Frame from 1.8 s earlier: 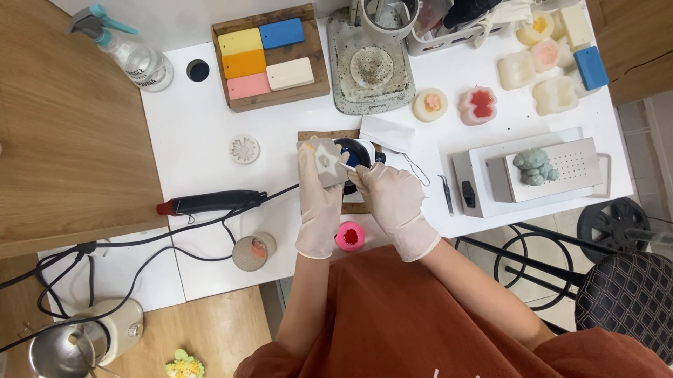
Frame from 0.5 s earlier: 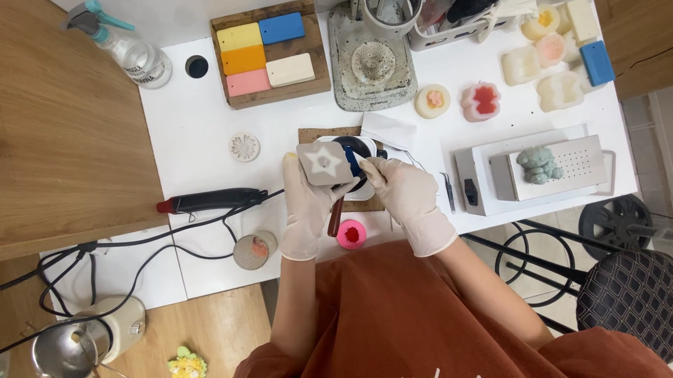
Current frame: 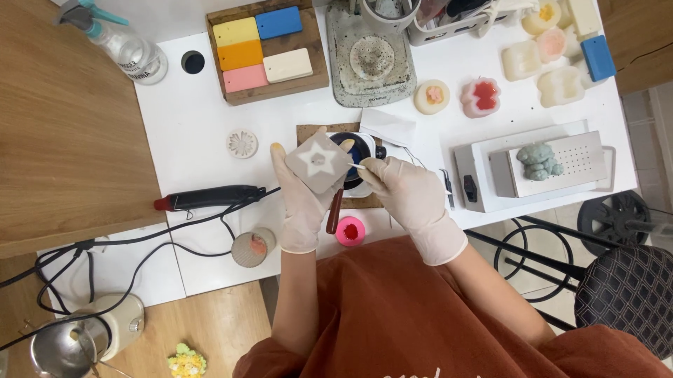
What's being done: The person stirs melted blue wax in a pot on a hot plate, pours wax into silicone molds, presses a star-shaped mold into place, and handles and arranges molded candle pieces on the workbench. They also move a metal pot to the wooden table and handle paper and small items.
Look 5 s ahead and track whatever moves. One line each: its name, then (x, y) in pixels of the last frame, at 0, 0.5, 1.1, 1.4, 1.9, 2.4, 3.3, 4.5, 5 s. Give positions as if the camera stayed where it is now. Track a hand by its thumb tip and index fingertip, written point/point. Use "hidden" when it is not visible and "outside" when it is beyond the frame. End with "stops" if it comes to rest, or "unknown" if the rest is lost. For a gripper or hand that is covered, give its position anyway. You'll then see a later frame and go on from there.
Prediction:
gray square silicone mold with star: (318, 160) (325, 158) (325, 156) (326, 157) (328, 157) (331, 160) (328, 160) (323, 164) (314, 165)
left hand: (272, 148)/(322, 129) (281, 138)/(334, 130) (284, 137)/(336, 134) (286, 138)/(338, 133) (289, 141)/(337, 133) (291, 143)/(336, 134) (288, 145)/(335, 137) (283, 157)/(322, 139) (268, 150)/(323, 139)

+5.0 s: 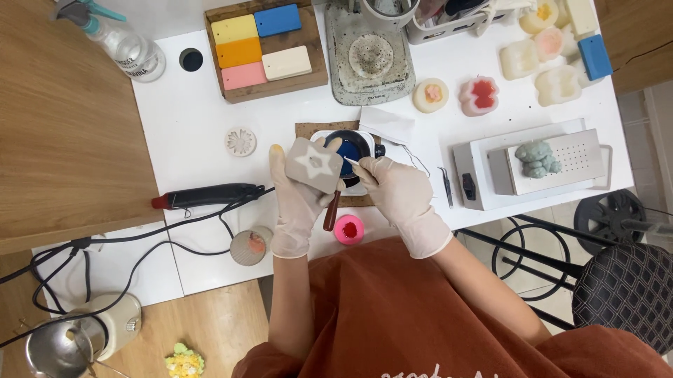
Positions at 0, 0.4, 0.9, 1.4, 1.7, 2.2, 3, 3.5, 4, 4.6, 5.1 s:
gray square silicone mold with star: (314, 163) (321, 159) (324, 160) (323, 159) (322, 155) (324, 156) (320, 160) (322, 161) (324, 160) (333, 143) (335, 153)
yellow-handled craft knife: (356, 164) (349, 176) (351, 176) (351, 171) (350, 174) (356, 166) (355, 168) (359, 159) (347, 160) (343, 165) (352, 149)
left hand: (269, 147)/(323, 137) (268, 143)/(328, 128) (272, 147)/(325, 129) (273, 146)/(327, 129) (271, 142)/(328, 127) (276, 144)/(327, 127) (275, 150)/(321, 133) (274, 149)/(319, 137) (285, 147)/(327, 131) (299, 127)/(333, 112) (291, 131)/(337, 116)
right hand: (355, 170)/(362, 167) (352, 181)/(365, 183) (353, 182)/(363, 184) (351, 176)/(360, 180) (352, 182)/(359, 181) (354, 173)/(363, 176) (354, 171)/(365, 176) (356, 164)/(367, 168) (347, 165)/(358, 173) (344, 167)/(362, 167) (354, 155)/(367, 162)

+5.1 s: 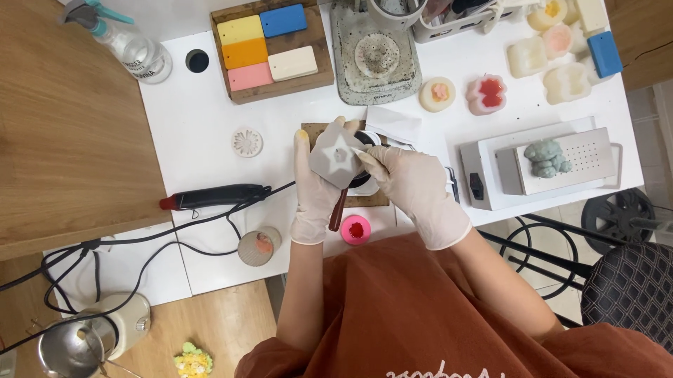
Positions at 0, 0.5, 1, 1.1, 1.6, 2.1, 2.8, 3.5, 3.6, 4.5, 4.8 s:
gray square silicone mold with star: (340, 155) (345, 158) (346, 160) (347, 161) (347, 162) (349, 163) (350, 162) (349, 166) (344, 165) (351, 184) (357, 165)
yellow-handled craft knife: (357, 152) (355, 158) (356, 161) (356, 162) (355, 165) (357, 168) (359, 160) (379, 154) (389, 145) (379, 140) (389, 126)
left hand: (296, 134)/(341, 119) (309, 133)/(356, 126) (313, 135)/(356, 129) (313, 136)/(355, 130) (316, 136)/(357, 131) (315, 140)/(355, 134) (317, 139)/(355, 131) (317, 141)/(352, 134) (311, 143)/(345, 136) (316, 143)/(347, 139) (323, 141)/(352, 136)
right hand: (360, 158)/(372, 165) (356, 163)/(372, 168) (354, 168)/(362, 167) (355, 168)/(366, 170) (354, 174)/(360, 170) (356, 177)/(364, 172) (356, 169)/(367, 168) (353, 162)/(362, 159) (361, 153)/(364, 150) (349, 150)/(358, 154) (364, 131)/(363, 135)

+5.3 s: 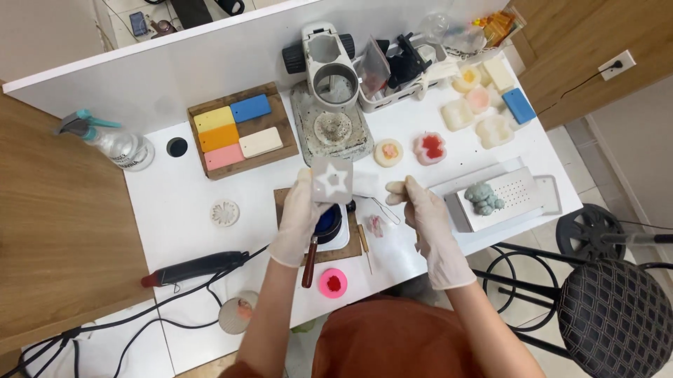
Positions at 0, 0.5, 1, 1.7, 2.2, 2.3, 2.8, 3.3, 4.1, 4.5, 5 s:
gray square silicone mold with star: (332, 181) hidden hidden hidden hidden hidden hidden hidden (339, 98) stops
yellow-handled craft knife: hidden hidden hidden (397, 266) (366, 273) (361, 275) (354, 277) (356, 275) (433, 250) (525, 223) (578, 187)
round bright pink mold with red wax: (332, 282) (332, 282) (332, 282) (332, 282) (332, 282) (336, 283) (333, 282) (335, 281) (407, 263) (500, 234) (553, 197)
left hand: (302, 170)/(324, 171) (329, 109)/(328, 113) (337, 111)/(330, 105) (335, 263)/(338, 237) (335, 315)/(314, 279) (334, 307)/(319, 285) (336, 293)/(326, 269) (338, 293)/(326, 267) (408, 279)/(389, 246) (498, 256)/(477, 215) (546, 214)/(522, 181)
right hand: (409, 181)/(391, 189) (445, 192)/(427, 199) (447, 205)/(431, 213) (378, 280)/(376, 268) (350, 301)/(352, 260) (346, 299)/(348, 260) (338, 297)/(335, 264) (340, 295)/(343, 263) (419, 280)/(404, 237) (517, 255)/(497, 208) (571, 214)/(551, 178)

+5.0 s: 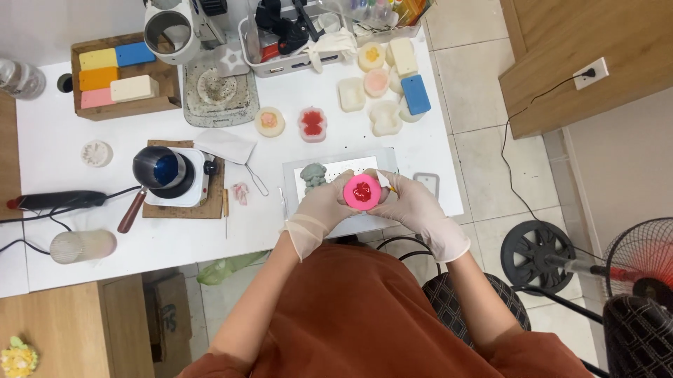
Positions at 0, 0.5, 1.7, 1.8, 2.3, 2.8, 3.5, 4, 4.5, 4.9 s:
yellow-handled craft knife: (391, 187) (387, 179) (349, 210) (273, 237) (211, 231) (202, 234) (164, 224) (161, 234) (161, 236) (145, 244)
round bright pink mold with red wax: (362, 192) (358, 184) (333, 172) stops
left hand: (362, 209)/(353, 172) (354, 197)/(343, 168) (94, 351)/(97, 333) outside outside (72, 256)/(58, 254) (108, 290)/(101, 282) (112, 288)/(105, 277) (144, 254)/(132, 238) (155, 251)/(138, 233)
right hand: (369, 212)/(374, 172) (364, 203)/(366, 166) (349, 221)/(352, 202) (276, 251)/(273, 226) (212, 243)/(215, 224) (201, 245)/(205, 229) (164, 225)/(166, 213) (162, 236)/(171, 232) (166, 245)/(170, 235) (146, 250)/(148, 239)

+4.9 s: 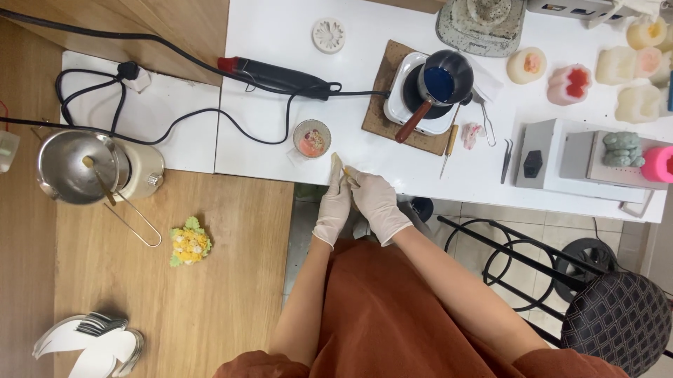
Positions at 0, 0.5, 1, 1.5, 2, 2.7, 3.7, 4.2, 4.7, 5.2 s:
yellow-handled craft knife: (347, 174) (333, 154) (330, 154) (415, 191) (497, 153) (457, 134) (396, 242) (422, 245) (446, 249) (486, 169)
crumpled pink-stained tissue: (471, 134) (471, 134) (471, 134) (471, 134) (471, 134) (445, 141) (340, 219) hidden hidden hidden
left hand: (348, 185)/(334, 159) (318, 168)/(307, 143) (306, 152)/(316, 156) (307, 155)/(313, 167) (345, 201)/(342, 195) (378, 301)/(373, 291) (337, 216)/(339, 214) (326, 189)/(325, 193) (358, 219)/(357, 223) (440, 234)/(436, 231)
right hand: (351, 182)/(347, 169) (340, 169)/(335, 148) (358, 170)/(332, 138) (416, 200)/(421, 182) (475, 162)/(493, 164) (455, 144)/(456, 128) (383, 254)/(382, 234) unknown

